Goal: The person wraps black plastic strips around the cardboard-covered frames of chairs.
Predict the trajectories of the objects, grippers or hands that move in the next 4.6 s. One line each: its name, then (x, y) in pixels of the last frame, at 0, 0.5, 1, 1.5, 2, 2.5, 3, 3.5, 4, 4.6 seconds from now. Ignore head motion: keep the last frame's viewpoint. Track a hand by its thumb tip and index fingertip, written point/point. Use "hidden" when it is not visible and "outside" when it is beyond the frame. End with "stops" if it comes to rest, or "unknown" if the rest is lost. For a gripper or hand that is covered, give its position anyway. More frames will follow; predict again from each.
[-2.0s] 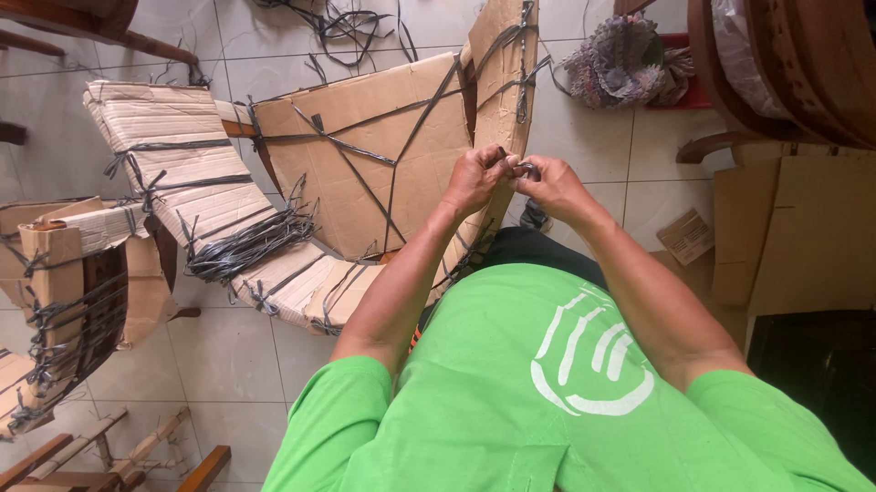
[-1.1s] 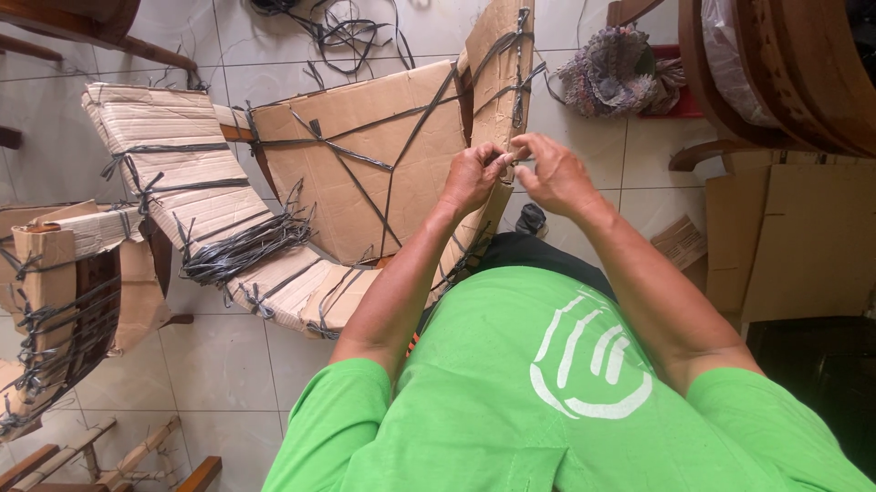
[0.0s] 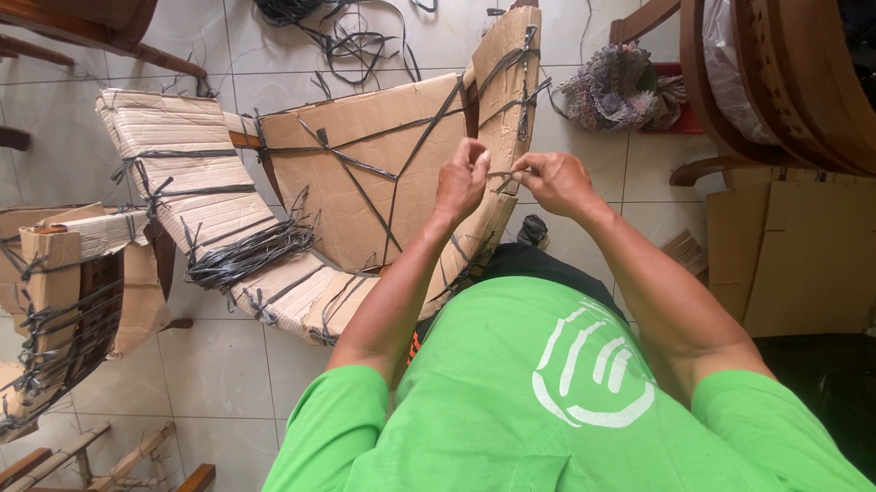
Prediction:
black plastic strip: (505, 175) (505, 181) (525, 189) (514, 216) (491, 214) stops
left hand: (485, 155)/(486, 151) (494, 189)/(494, 192) (500, 192)/(498, 196) (502, 205)/(507, 199) (505, 205)/(505, 202) (509, 204)/(508, 201) (500, 194)/(503, 194) (500, 191)/(496, 183) (493, 209)/(489, 168) (497, 206)/(490, 163)
right hand: (519, 177)/(514, 173) (522, 181)/(516, 178) (558, 203)/(559, 202) (540, 204)/(539, 209) (524, 177)/(515, 164) (513, 191)/(510, 201) (502, 201)/(505, 200) (505, 202)/(508, 200) (506, 199)/(502, 195) (510, 200)/(502, 194)

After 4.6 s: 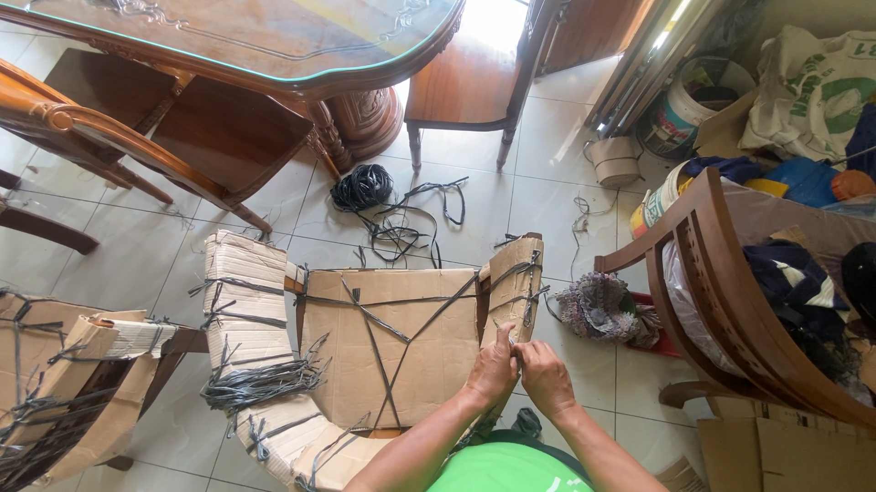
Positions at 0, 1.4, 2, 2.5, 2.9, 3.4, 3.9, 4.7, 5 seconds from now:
black plastic strip: (515, 350) (523, 324) (524, 334) (523, 334) (510, 340) (478, 363) stops
left hand: (510, 359)/(509, 320) (527, 343)/(519, 338) (508, 346)/(505, 347) (511, 346)/(511, 349) (508, 353)/(508, 353) (367, 388)/(371, 384) (201, 387)/(207, 384) (249, 344)/(246, 352) (227, 346)/(227, 344)
right hand: (522, 355)/(516, 349) (528, 341)/(526, 342) (534, 338)/(539, 343) (540, 339)/(543, 347) (542, 336)/(544, 345) (591, 429)/(591, 427) (526, 412)/(529, 407) (469, 463)/(475, 460) (464, 467)/(471, 463)

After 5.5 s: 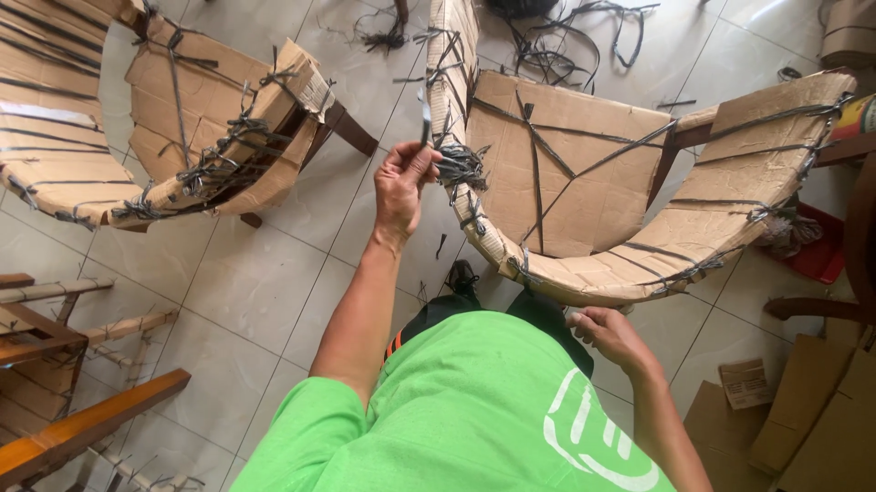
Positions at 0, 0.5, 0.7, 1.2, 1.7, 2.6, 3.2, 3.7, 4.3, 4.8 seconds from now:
black plastic strip: (426, 134) (591, 206) (559, 248) (505, 247) (545, 216) (567, 249) (536, 252) (511, 288) (502, 293) (516, 285)
left hand: (428, 148)/(425, 144) (536, 279)/(546, 272) (525, 267)/(530, 232) (427, 204)/(428, 241) (419, 214)/(427, 179) (429, 222)/(431, 236) (355, 215)/(351, 228) (479, 266)/(470, 275) (504, 281)/(501, 282) (517, 289)/(516, 292)
right hand: (578, 316)/(566, 323) (590, 228)/(562, 216) (572, 249)/(548, 258) (578, 266)/(567, 280) (629, 244)/(615, 259) (792, 246)/(766, 253) (711, 231)/(693, 235) (556, 266)/(543, 229) (513, 286)/(514, 283) (531, 265)/(543, 298)

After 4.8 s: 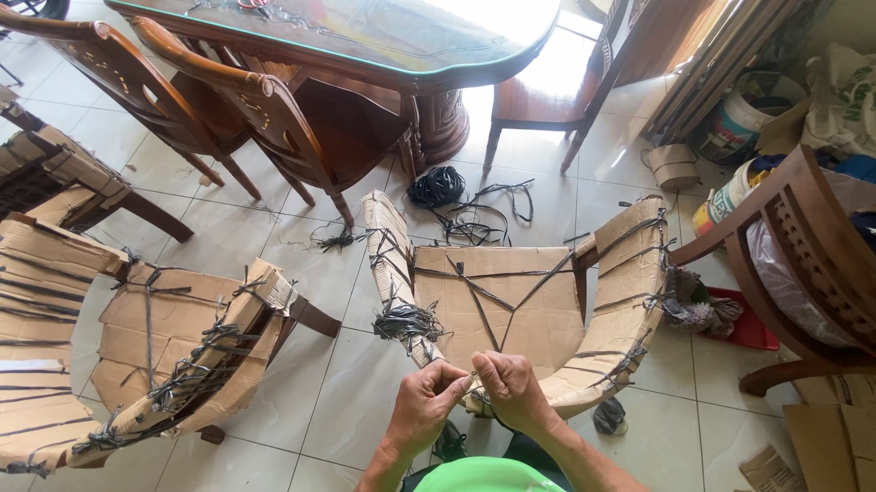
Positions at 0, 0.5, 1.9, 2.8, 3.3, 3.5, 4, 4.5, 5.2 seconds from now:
black plastic strip: (468, 380) (460, 373) (471, 369) (484, 362) (477, 310) (467, 289) (514, 302) (552, 302) (550, 345)
left hand: (469, 383)/(470, 387) (459, 377)/(461, 382) (460, 374)/(461, 377) (473, 373)/(476, 376) (460, 332)/(463, 334) (453, 313)/(456, 311) (503, 314)/(502, 319) (537, 316)/(537, 318) (551, 342)/(555, 346)
right hand: (475, 359)/(495, 387) (465, 375)/(465, 373) (481, 360)/(488, 359) (501, 336)/(505, 352) (635, 303)/(626, 318) (690, 330)/(686, 346) (684, 343)/(681, 355) (672, 357)/(671, 366) (583, 361)/(589, 361)

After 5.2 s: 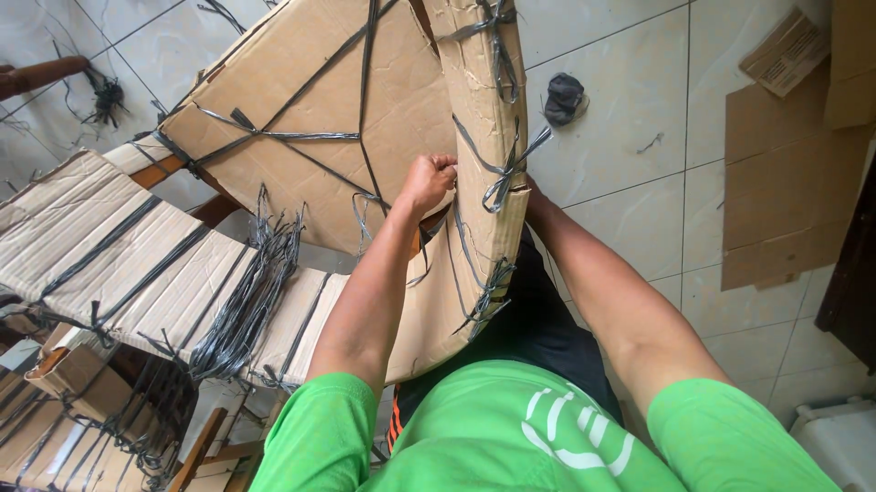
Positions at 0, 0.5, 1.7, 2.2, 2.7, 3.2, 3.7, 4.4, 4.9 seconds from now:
black plastic strip: (456, 175) (433, 169) (499, 228) (498, 222) (489, 229) (494, 230) (490, 227) (481, 223) (470, 227)
left hand: (454, 172)/(464, 166) (386, 189)/(389, 197) (482, 228)/(486, 226) (504, 220)/(507, 221) (495, 234)/(490, 239) (493, 232)/(496, 242) (486, 221)/(483, 217) (477, 204)/(481, 212) (461, 203)/(472, 214)
right hand: (504, 178)/(514, 160) (554, 171)/(564, 168) (514, 219)/(522, 227) (507, 235)/(514, 241) (502, 224)/(507, 231) (511, 223)/(515, 226) (505, 226)/(509, 229) (494, 227)/(489, 226) (487, 239)/(470, 231)

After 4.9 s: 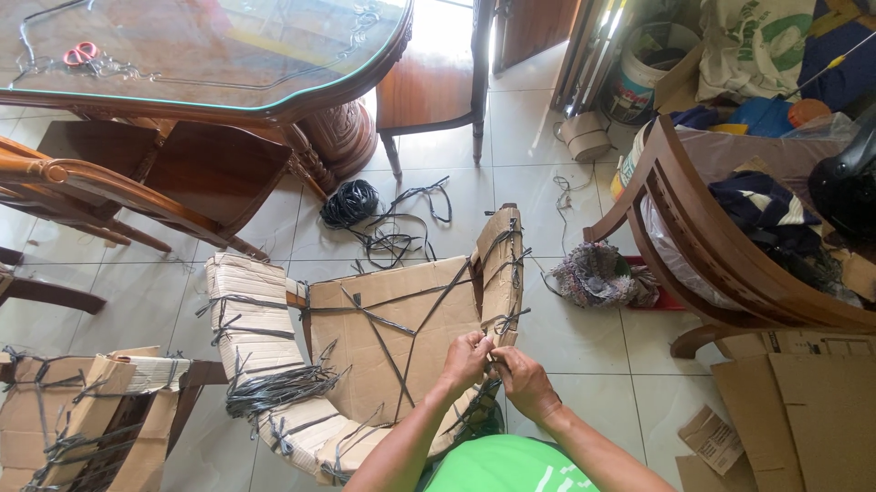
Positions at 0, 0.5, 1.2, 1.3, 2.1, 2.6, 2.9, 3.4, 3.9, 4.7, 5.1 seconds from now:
black plastic strip: (490, 355) (489, 359) (493, 360) (492, 359) (486, 349) (493, 336) (496, 335) (500, 341) (503, 355) (506, 356) (514, 363)
left hand: (490, 339)/(494, 351) (486, 338)/(480, 339) (495, 359)/(492, 369) (490, 356)/(487, 368) (479, 343)/(472, 351) (462, 320)/(461, 330) (448, 311)/(452, 321) (479, 350)/(465, 340) (488, 339)/(487, 342) (504, 349)/(508, 360) (512, 365)/(518, 364)
right hand: (498, 367)/(490, 354) (496, 367)/(493, 373) (495, 361)/(494, 368) (496, 363)/(492, 367) (497, 356)/(494, 360) (514, 341)/(522, 347) (521, 342)/(529, 350) (521, 344)/(527, 351) (518, 358)/(522, 367) (521, 361)/(528, 372) (520, 366)/(524, 376)

